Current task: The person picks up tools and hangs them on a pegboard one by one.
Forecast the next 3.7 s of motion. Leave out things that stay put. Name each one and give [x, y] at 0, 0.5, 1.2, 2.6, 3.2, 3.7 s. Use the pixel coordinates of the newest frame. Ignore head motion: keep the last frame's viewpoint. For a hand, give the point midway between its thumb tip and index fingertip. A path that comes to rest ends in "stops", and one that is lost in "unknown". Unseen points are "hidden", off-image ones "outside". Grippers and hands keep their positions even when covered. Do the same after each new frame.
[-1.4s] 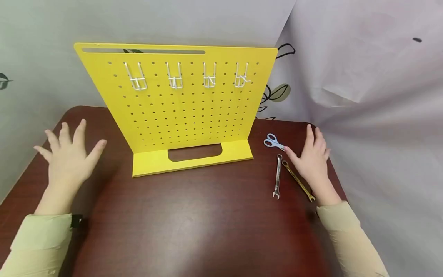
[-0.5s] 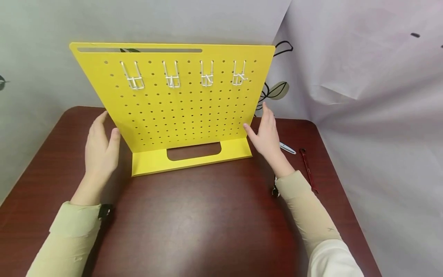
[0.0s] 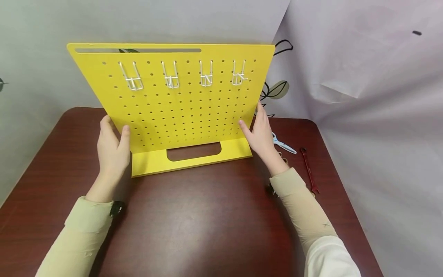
left hand: [113, 118] [114, 116] [115, 114] [107, 104] [72, 50] [99, 47]

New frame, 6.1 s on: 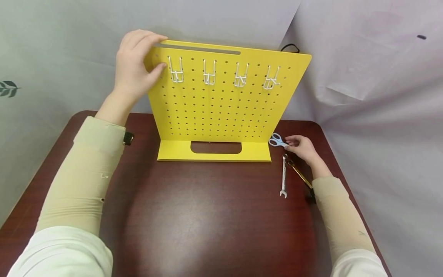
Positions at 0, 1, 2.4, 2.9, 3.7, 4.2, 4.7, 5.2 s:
light blue scissors: [284, 145] [285, 144] [290, 141] [297, 130] [291, 107] [285, 99] [278, 97] [274, 97]
right hand: [284, 143] [284, 146] [291, 144] [298, 134] [292, 113] [284, 103] [277, 101] [273, 100]

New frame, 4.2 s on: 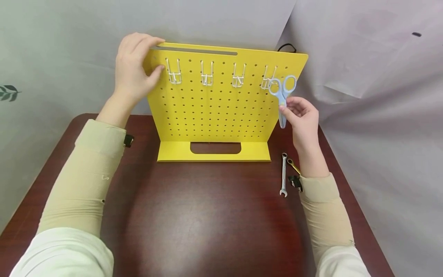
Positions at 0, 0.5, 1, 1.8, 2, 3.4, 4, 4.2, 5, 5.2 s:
light blue scissors: [282, 99] [276, 96] [272, 97] [264, 95] stops
right hand: [281, 102] [275, 101] [270, 99] [265, 100] [265, 102] [307, 139] [315, 153] [313, 157] [313, 163] [313, 163]

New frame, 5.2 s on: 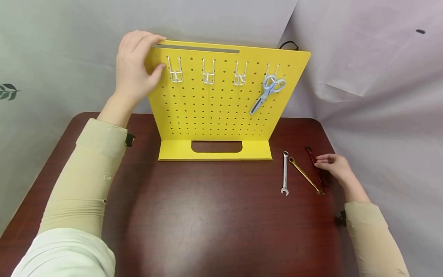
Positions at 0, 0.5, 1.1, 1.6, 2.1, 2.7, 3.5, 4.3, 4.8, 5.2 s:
red wrench: [316, 168] [317, 168] [318, 167] [318, 167] [318, 165] [314, 157] [287, 149] [260, 135] [252, 119] [248, 113]
right hand: [316, 162] [314, 164] [316, 164] [314, 164] [314, 162] [307, 152] [283, 146] [257, 130] [249, 113] [244, 106]

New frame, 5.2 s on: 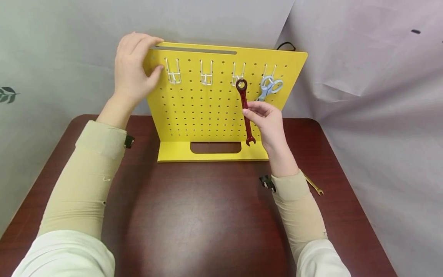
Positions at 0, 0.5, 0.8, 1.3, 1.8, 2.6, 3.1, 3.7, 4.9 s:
red wrench: [246, 113] [242, 109] [238, 106] [236, 103] [234, 101] stops
right hand: [242, 107] [239, 102] [235, 98] [234, 97] [233, 97] [245, 106] [270, 120] [294, 140] [302, 165]

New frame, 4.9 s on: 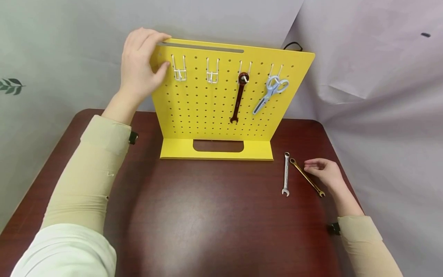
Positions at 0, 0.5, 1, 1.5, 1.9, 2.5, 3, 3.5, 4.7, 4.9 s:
gold wrench: [307, 178] [307, 178] [307, 178] [307, 177] [306, 175] [305, 167] [296, 157] [277, 149] [233, 122] hidden
right hand: [305, 167] [301, 173] [300, 174] [300, 174] [300, 172] [299, 163] [291, 152] [272, 144] [226, 115] unknown

